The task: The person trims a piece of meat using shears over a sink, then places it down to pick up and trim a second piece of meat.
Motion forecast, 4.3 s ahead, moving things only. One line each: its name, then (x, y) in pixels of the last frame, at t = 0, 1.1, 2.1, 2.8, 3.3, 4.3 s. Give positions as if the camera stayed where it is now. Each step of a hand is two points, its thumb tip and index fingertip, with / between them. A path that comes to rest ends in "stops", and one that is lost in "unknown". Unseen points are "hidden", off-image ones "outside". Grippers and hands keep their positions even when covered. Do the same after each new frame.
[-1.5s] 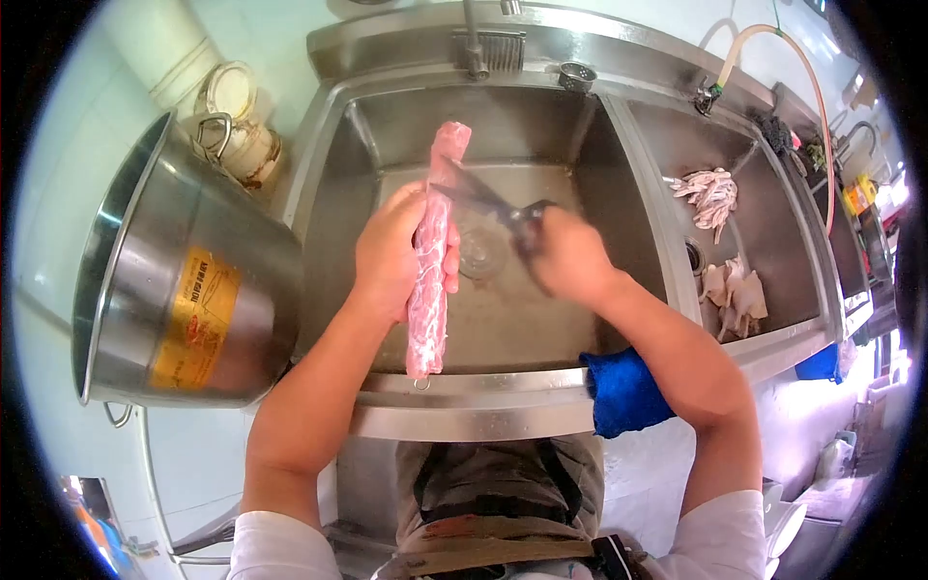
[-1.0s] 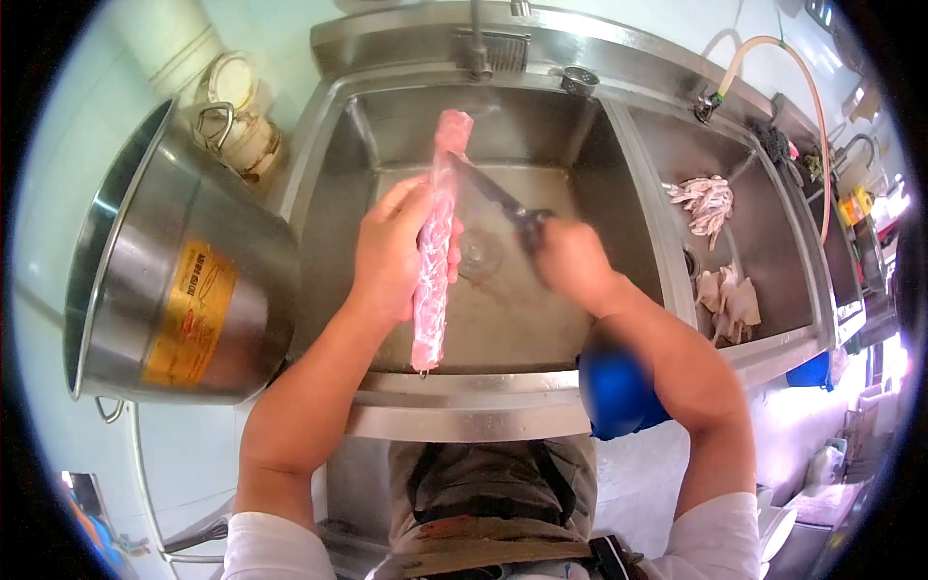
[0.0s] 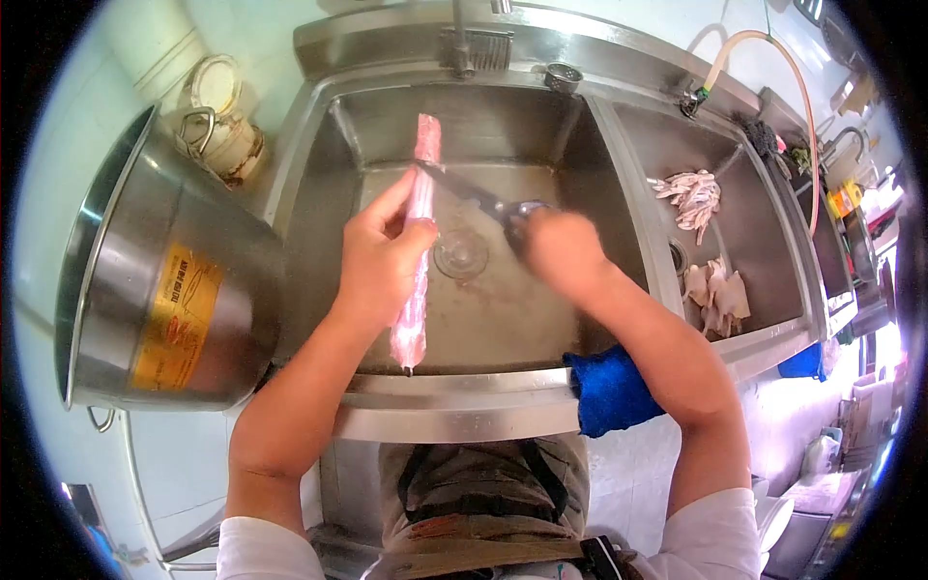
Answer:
long pink meat piece with metal hook: (419, 239) (379, 229) (401, 230) (399, 237) (392, 233) (387, 240)
black kitchen shears: (503, 212) (488, 227) (468, 244) (469, 245) (463, 254) (459, 249)
left hand: (433, 221)/(419, 174) (353, 164)/(382, 172) (370, 168)/(408, 170) (372, 172)/(400, 180) (358, 164)/(384, 174) (370, 166)/(396, 181)
right hand: (527, 232)/(543, 229) (492, 263)/(510, 262) (495, 270)/(504, 249) (497, 266)/(508, 254) (483, 277)/(492, 256) (481, 280)/(489, 255)

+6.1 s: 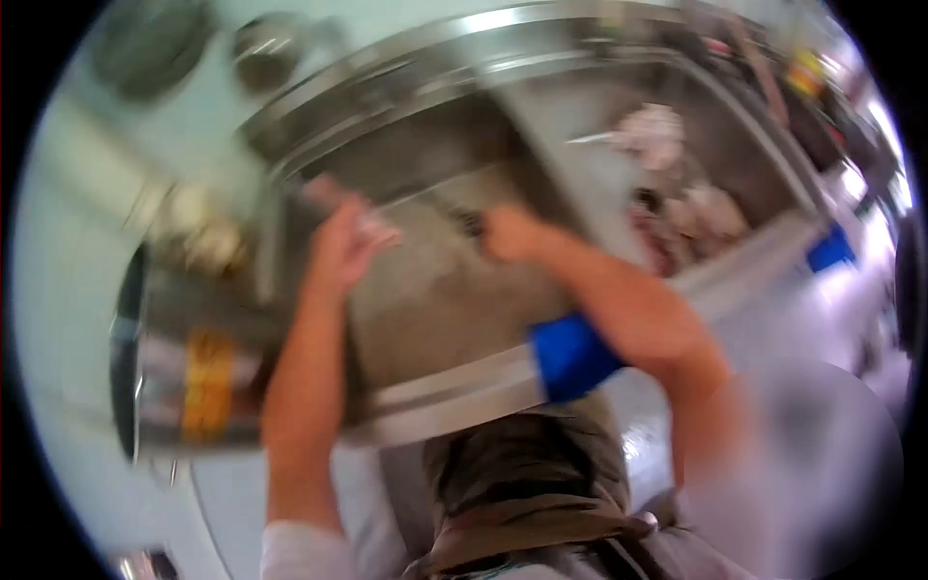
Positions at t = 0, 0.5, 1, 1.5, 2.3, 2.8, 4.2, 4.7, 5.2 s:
long pink meat piece with metal hook: (352, 212) (312, 233) (319, 223) (317, 225) (322, 227) (326, 225) (316, 234) stops
black kitchen shears: (470, 220) (416, 256) (416, 259) (404, 261) (407, 249) (404, 250) (415, 254) (419, 235) (412, 250)
left hand: (366, 219)/(370, 207) (289, 214)/(321, 221) (300, 216)/(325, 220) (297, 218)/(315, 218) (304, 218)/(323, 221) (305, 219)/(328, 223) (290, 221)/(322, 231) (291, 226)/(322, 230) (295, 225)/(324, 238)
right hand: (487, 248)/(495, 249) (449, 271)/(448, 251) (443, 270)/(449, 254) (427, 273)/(435, 258) (426, 263)/(436, 249) (425, 265)/(436, 253) (441, 269)/(443, 247) (439, 270)/(446, 256) (433, 261)/(446, 251)

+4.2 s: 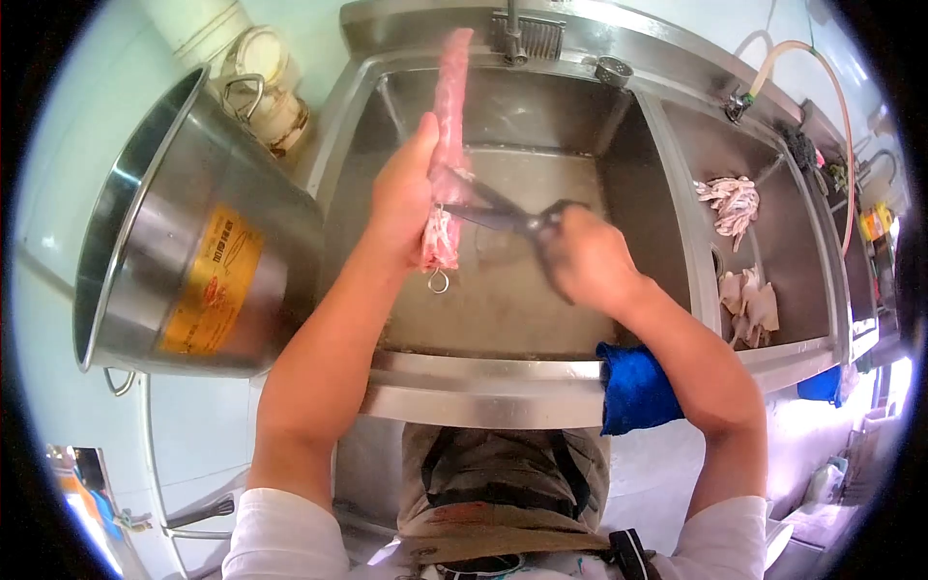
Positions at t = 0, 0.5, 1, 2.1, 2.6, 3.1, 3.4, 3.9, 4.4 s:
long pink meat piece with metal hook: (450, 149) (443, 153) (449, 156) (426, 154) (428, 153) (420, 154) (426, 156) (412, 148) (411, 155)
black kitchen shears: (532, 223) (540, 204) (528, 217) (521, 240) (514, 239) (523, 236) (521, 244) (511, 253) (529, 232)
left hand: (424, 118)/(457, 151) (416, 126)/(454, 148) (426, 127)/(456, 159) (412, 117)/(445, 130) (411, 116)/(456, 123) (404, 121)/(435, 133) (412, 118)/(440, 134) (403, 112)/(421, 123) (393, 109)/(421, 124)
right hand: (554, 253)/(566, 231) (546, 251)/(558, 240) (546, 240)/(563, 235) (550, 264)/(561, 248) (535, 260)/(550, 241) (534, 263)/(550, 257) (543, 258)/(561, 257) (537, 271)/(545, 258) (540, 275)/(546, 269)

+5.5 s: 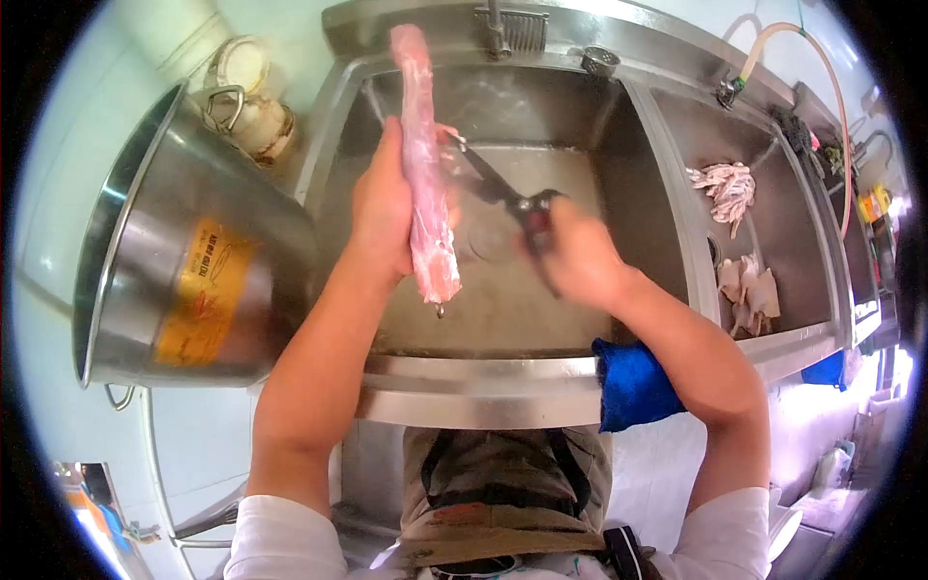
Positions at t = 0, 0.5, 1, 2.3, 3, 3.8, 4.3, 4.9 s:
long pink meat piece with metal hook: (422, 164) (434, 169) (443, 174) (424, 171) (422, 174) (409, 169) (412, 172) (399, 174)
black kitchen shears: (522, 206) (520, 202) (518, 203) (514, 225) (510, 225) (545, 212) (513, 244) (508, 260)
left hand: (398, 125)/(447, 138) (403, 125)/(454, 124) (423, 127)/(463, 134) (398, 117)/(438, 133) (398, 117)/(437, 127) (385, 113)/(427, 130) (390, 118)/(428, 133) (375, 113)/(422, 126)
right hand: (538, 236)/(545, 223) (527, 231)/(547, 233) (534, 223)/(553, 221) (532, 242)/(553, 232) (535, 246)/(545, 236) (545, 244)/(563, 243) (539, 255)/(556, 248) (536, 280)/(544, 264)

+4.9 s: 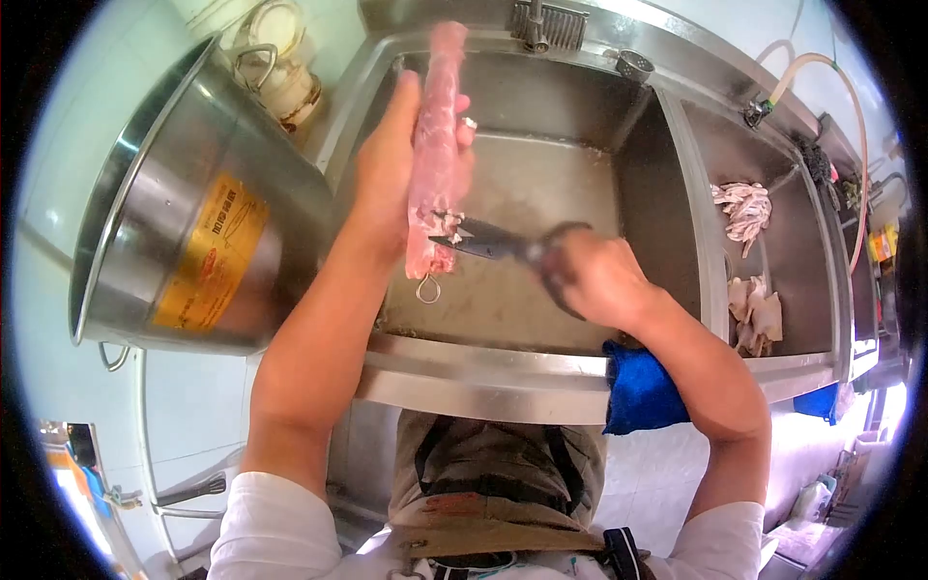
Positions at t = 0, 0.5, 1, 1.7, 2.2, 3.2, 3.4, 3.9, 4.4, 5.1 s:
black kitchen shears: (532, 251) (534, 246) (531, 257) (527, 249) (546, 225) (540, 235) (534, 244) (552, 221) (532, 243) (525, 236)
left hand: (420, 84)/(465, 104) (425, 89)/(454, 106) (408, 81)/(436, 98) (416, 83)/(454, 103) (414, 94)/(445, 114) (411, 99)/(435, 114) (414, 86)/(434, 109) (422, 92)/(434, 114) (436, 100)/(424, 119) (428, 91)/(446, 113)
right hand: (557, 274)/(568, 259) (553, 266)/(564, 263) (555, 277)/(567, 262) (547, 279)/(553, 260) (556, 263)/(562, 260) (560, 255)/(567, 249) (564, 258)/(563, 248) (571, 255)/(564, 259) (555, 258)/(562, 254) (544, 253)/(559, 247)

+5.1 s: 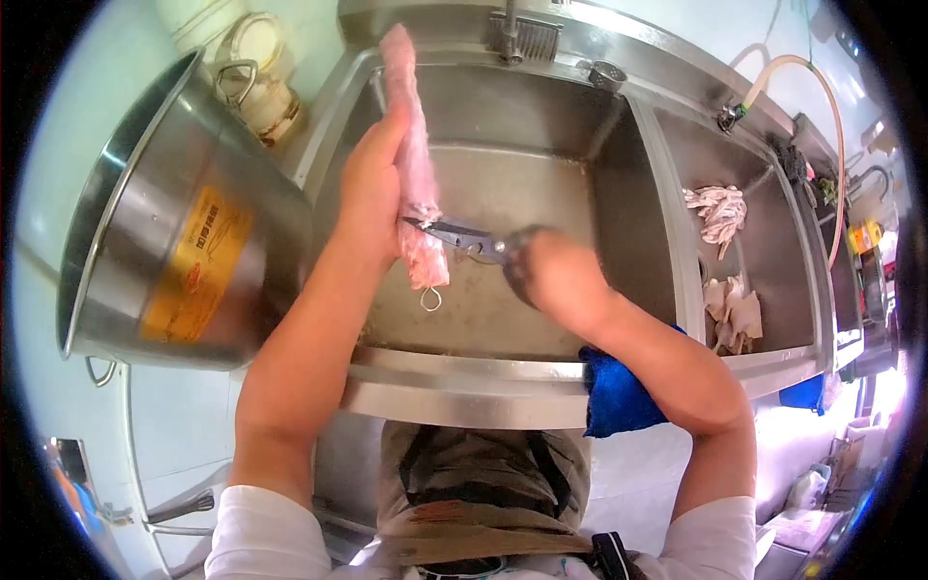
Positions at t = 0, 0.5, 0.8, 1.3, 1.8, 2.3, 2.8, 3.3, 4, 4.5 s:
long pink meat piece with metal hook: (413, 159) (420, 163) (414, 166) (415, 173) (493, 266) (466, 220) (491, 160) (468, 182) (474, 188) (484, 187)
black kitchen shears: (499, 246) (500, 239) (520, 213) (495, 234) (568, 250) (562, 267) (600, 197) (536, 187) (537, 192) (554, 179)
left hand: (402, 108)/(420, 129) (402, 108)/(432, 129) (390, 113)/(427, 126) (396, 119)/(428, 137) (504, 250)/(498, 231) (466, 219)/(457, 208) (483, 150)/(499, 149) (484, 184)/(475, 163) (479, 183)/(490, 183) (483, 191)/(497, 179)
right hand: (517, 263)/(532, 256) (519, 263)/(539, 251) (517, 253)/(530, 251) (512, 257)/(526, 250) (583, 280)/(586, 284) (581, 292)/(585, 291) (595, 217)/(606, 221) (564, 235)/(583, 214) (560, 233)/(574, 219) (574, 218)/(589, 208)

